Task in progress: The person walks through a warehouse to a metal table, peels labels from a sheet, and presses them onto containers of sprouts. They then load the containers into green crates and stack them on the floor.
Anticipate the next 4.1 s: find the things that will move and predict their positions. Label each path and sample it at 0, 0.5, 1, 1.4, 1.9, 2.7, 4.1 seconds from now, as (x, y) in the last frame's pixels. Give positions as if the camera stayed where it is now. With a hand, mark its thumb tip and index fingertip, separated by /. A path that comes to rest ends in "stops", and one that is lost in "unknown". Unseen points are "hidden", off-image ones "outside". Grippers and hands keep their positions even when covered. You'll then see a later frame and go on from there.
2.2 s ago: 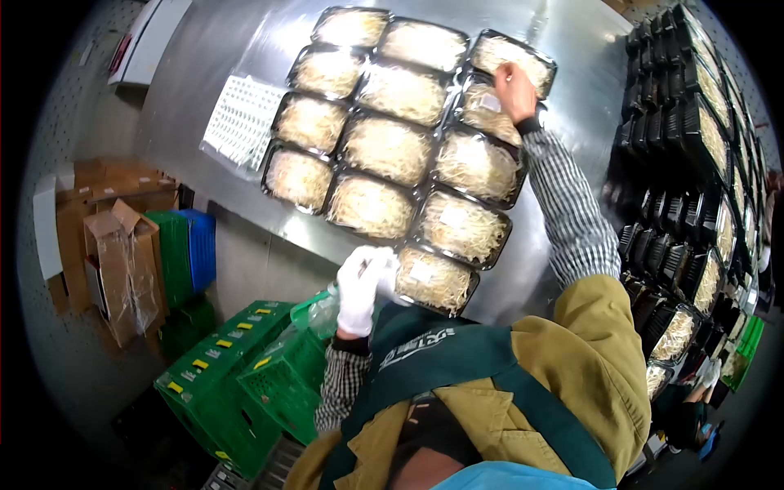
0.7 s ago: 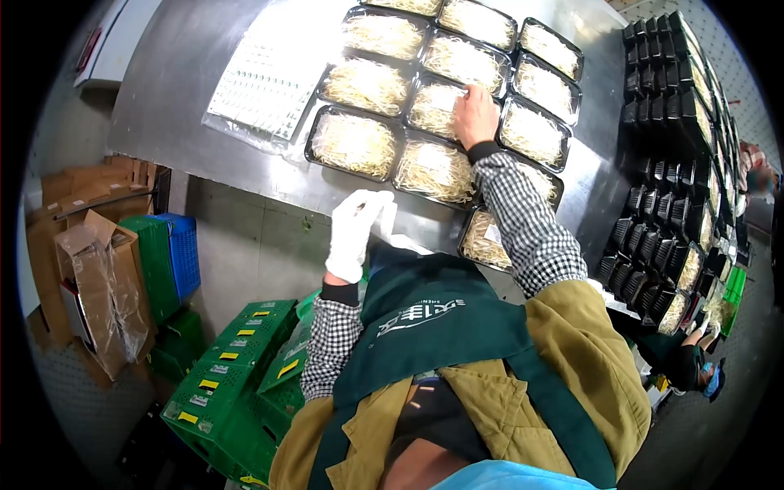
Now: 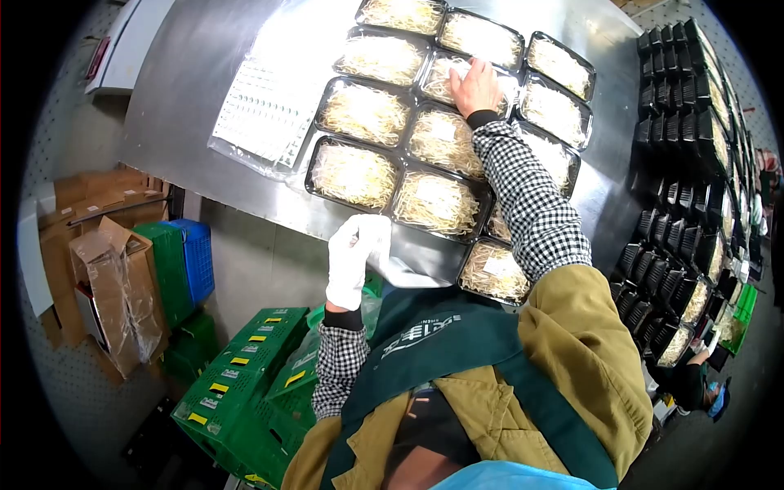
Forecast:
white label backing strip: (386, 260) (407, 254) (384, 231) (375, 223) (346, 228) (342, 232) (348, 244)
left hand: (374, 224)/(381, 219) (409, 210)/(412, 205) (368, 194)/(374, 192) (360, 194)/(366, 190) (340, 189)/(325, 169) (335, 199)/(342, 192) (338, 206)/(345, 191)
right hand: (457, 70)/(469, 64) (471, 74)/(468, 80) (457, 47)/(460, 50) (391, 49)/(395, 61) (343, 176)/(345, 184) (356, 75)/(362, 70) (354, 43)/(370, 41)

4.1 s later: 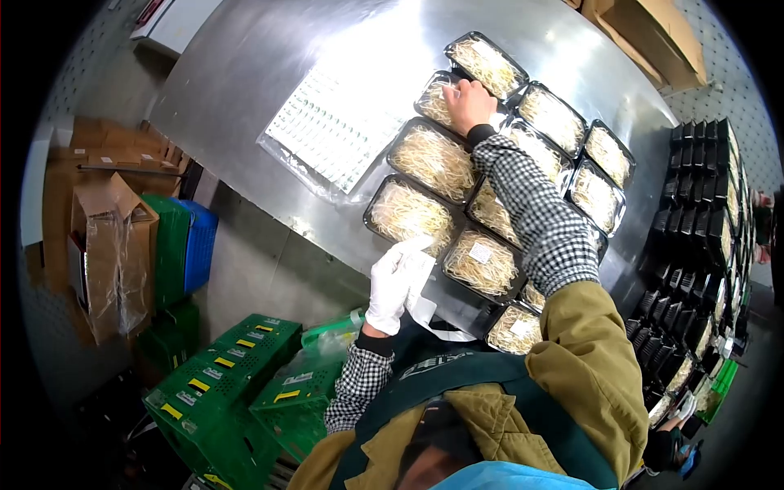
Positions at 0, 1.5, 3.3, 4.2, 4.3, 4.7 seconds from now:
white label backing strip: (419, 294) (393, 345) hidden hidden hidden hidden
sheet of green stickers: (328, 126) (328, 126) (329, 131) (473, 322) (445, 287) (439, 274)
left hand: (418, 256)/(424, 241) (396, 316)/(404, 307) (280, 219)/(285, 200) (455, 347)/(453, 337) (430, 336)/(432, 321) (435, 312)/(438, 285)
right hand: (446, 90)/(461, 93) (409, 210)/(419, 213) (335, 184)/(343, 184) (568, 377)/(572, 377) (568, 362)/(569, 359) (523, 346)/(531, 347)

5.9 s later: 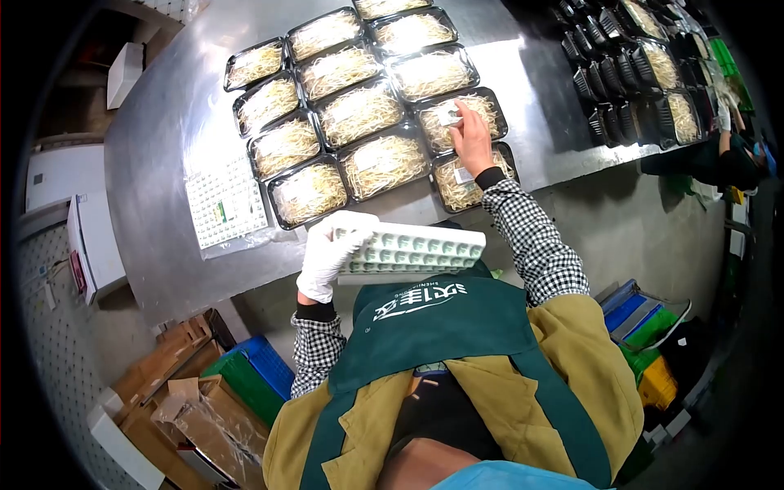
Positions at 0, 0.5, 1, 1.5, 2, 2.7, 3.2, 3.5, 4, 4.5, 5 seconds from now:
sheet of green stickers: (410, 249) (380, 205) (365, 187) (346, 159) (354, 160) (365, 198) (333, 191) (321, 213) (259, 211) (233, 237) (270, 254)
left hand: (368, 234)/(369, 222) (324, 204)/(321, 193) (304, 197)/(303, 190) (291, 182)/(288, 176) (287, 188)/(290, 192) (300, 212)/(301, 211) (288, 226)/(290, 223) (273, 245)/(277, 245) (220, 230)/(220, 221) (207, 227)/(210, 219) (229, 236)/(236, 229)
right hand: (457, 128)/(461, 103) (425, 78)/(430, 58) (407, 36)/(414, 36) (382, 96)/(384, 100) (381, 107)/(378, 88) outside (324, 25)/(331, 10) (324, 31)/(329, 19) (327, 75)/(336, 69) (229, 212)/(216, 201) (335, 125)/(344, 103)

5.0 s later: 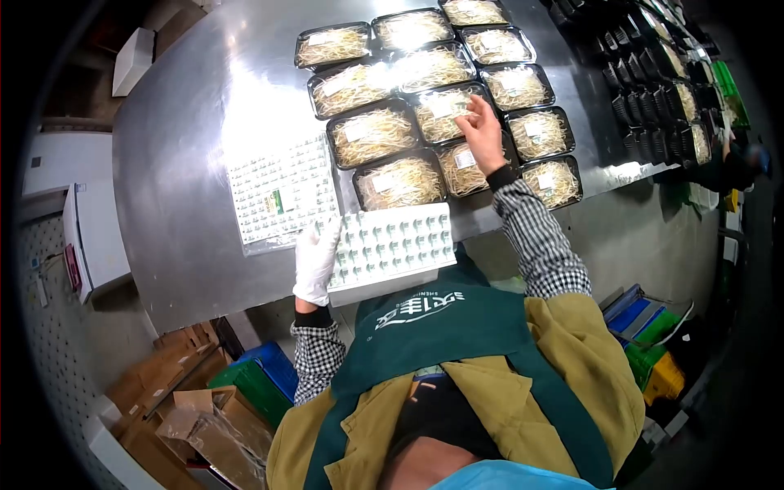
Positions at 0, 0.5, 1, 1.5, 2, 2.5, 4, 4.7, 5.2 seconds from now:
black tray of sprouts: (550, 183) (550, 183) (550, 183) (550, 183) (550, 183) (550, 183) (550, 183) (550, 183) (535, 193)
sheet of green stickers: (390, 245) (338, 254) (309, 255) (348, 251) (367, 264) (365, 271) (365, 219) (266, 200) (266, 200)
left hand: (337, 222)/(339, 215) (275, 244)/(282, 236) (262, 258)/(262, 248) (284, 257)/(280, 243) (297, 259)/(299, 250) (299, 268)/(297, 265) (285, 206)/(267, 185) (208, 222)/(179, 226) (365, 165)/(349, 156)
right hand: (455, 120)/(464, 101) (482, 158)/(497, 143) (423, 193)/(426, 193) (371, 194)/(374, 186) (311, 251)/(304, 248) (363, 140)/(360, 116) (268, 192)/(271, 185) (526, 159)/(525, 154) (573, 155)/(574, 156)

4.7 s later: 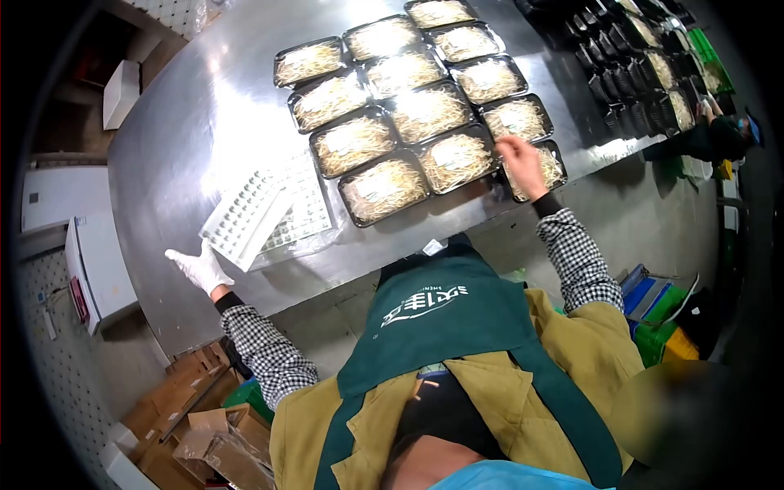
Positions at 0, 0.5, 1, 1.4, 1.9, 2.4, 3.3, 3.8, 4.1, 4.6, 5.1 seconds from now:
black tray of sprouts: (539, 170) (531, 182) (563, 312) (539, 366) (555, 344) (584, 237) (556, 167) (531, 325) (516, 358) (509, 346) (513, 323)
black tray of sprouts: (517, 120) (521, 129) (592, 280) (571, 365) (589, 340) (600, 182) (504, 173) (488, 367) (494, 383) (498, 364) (498, 364)
black tray of sprouts: (383, 187) (383, 187) (383, 187) (383, 187) (369, 214) (391, 223) (566, 318) (558, 352) (545, 362) (561, 360) (549, 336)
black tray of sprouts: (353, 141) (353, 141) (353, 141) (353, 141) (358, 155) (361, 166) (499, 340) (545, 387) (532, 383) (532, 371) (532, 371)
green plastic crate: hidden hidden (566, 391) (566, 391) (566, 391) (566, 391) (566, 391) (566, 391) (566, 391) (535, 363) (514, 335)
left hand: (205, 238)/(178, 244) (348, 171)/(332, 164) (341, 178)/(323, 179) (330, 187)/(312, 180) (339, 201)/(321, 196) (347, 195)/(325, 198) (542, 385)/(528, 392) (578, 390)/(575, 393) (564, 385)/(564, 389) (589, 362)/(588, 363) (556, 329)/(551, 321)
right hand: (501, 146)/(500, 141) (552, 138)/(554, 139) (597, 302)/(598, 304) (564, 388)/(559, 390) (584, 368)/(580, 370) (636, 217)/(636, 215) (553, 143)/(542, 137) (500, 369)/(483, 370) (495, 391)/(485, 393) (453, 334)/(444, 328) (490, 328)/(478, 321)

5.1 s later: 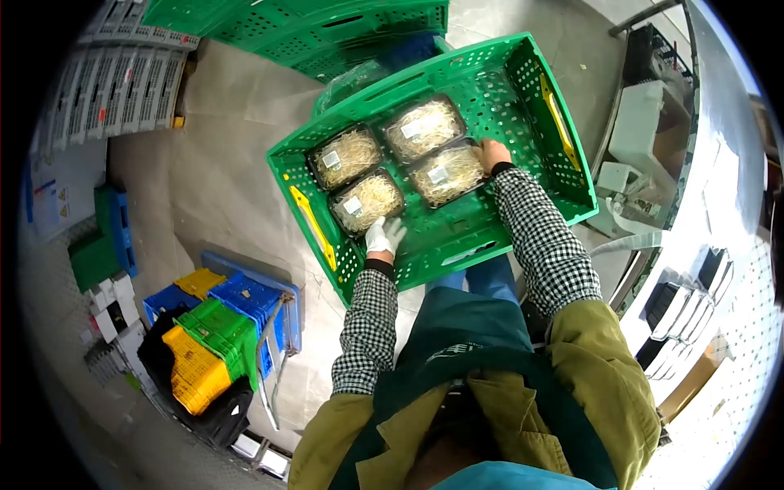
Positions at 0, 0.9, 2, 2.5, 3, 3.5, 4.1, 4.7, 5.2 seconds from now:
black tray of sprouts: (447, 174) (410, 166) (410, 166) (410, 166) (410, 166) (410, 166) (410, 166) hidden hidden
black tray of sprouts: (631, 330) (631, 330) (636, 298) (472, 144) (481, 146) (481, 146) (481, 146) hidden hidden
black tray of sprouts: (650, 336) (650, 336) (676, 259) (453, 98) (460, 100) (460, 100) (460, 100) hidden hidden
black tray of sprouts: (627, 255) (627, 255) (525, 281) (339, 274) (426, 215) (427, 211) (423, 211) hidden hidden
black tray of sprouts: (651, 267) (651, 267) (568, 208) (295, 223) (336, 195) (351, 201) (367, 237) hidden hidden
black tray of sprouts: (670, 277) (670, 277) (670, 277) (670, 277) (670, 277) (670, 277) (670, 277) (674, 293) (637, 343)
black tray of sprouts: (686, 288) (686, 288) (686, 288) (686, 288) (686, 288) (686, 288) (686, 288) (693, 312) (662, 337)
black tray of sprouts: (690, 220) (690, 220) (690, 220) (690, 220) (690, 220) (690, 220) (690, 220) (690, 220) (686, 243)
black tray of sprouts: (706, 235) (706, 235) (706, 235) (706, 235) (706, 235) (706, 235) (706, 235) (706, 235) (713, 265)
left hand: (383, 215)/(387, 216) (690, 273)/(692, 264) (532, 235)/(524, 224) (266, 271)/(265, 267) (305, 233)/(308, 232) (367, 258)/(354, 233) (366, 209)/(359, 196) (704, 251)/(711, 241) (731, 261)/(730, 251)
right hand: (469, 148)/(482, 144) (656, 372)/(654, 377) (674, 274)/(679, 264) (470, 116)/(485, 100) (442, 187)/(452, 182) (448, 197)/(460, 178) (612, 266)/(623, 257) (686, 330)/(679, 332) (656, 361)/(653, 362)

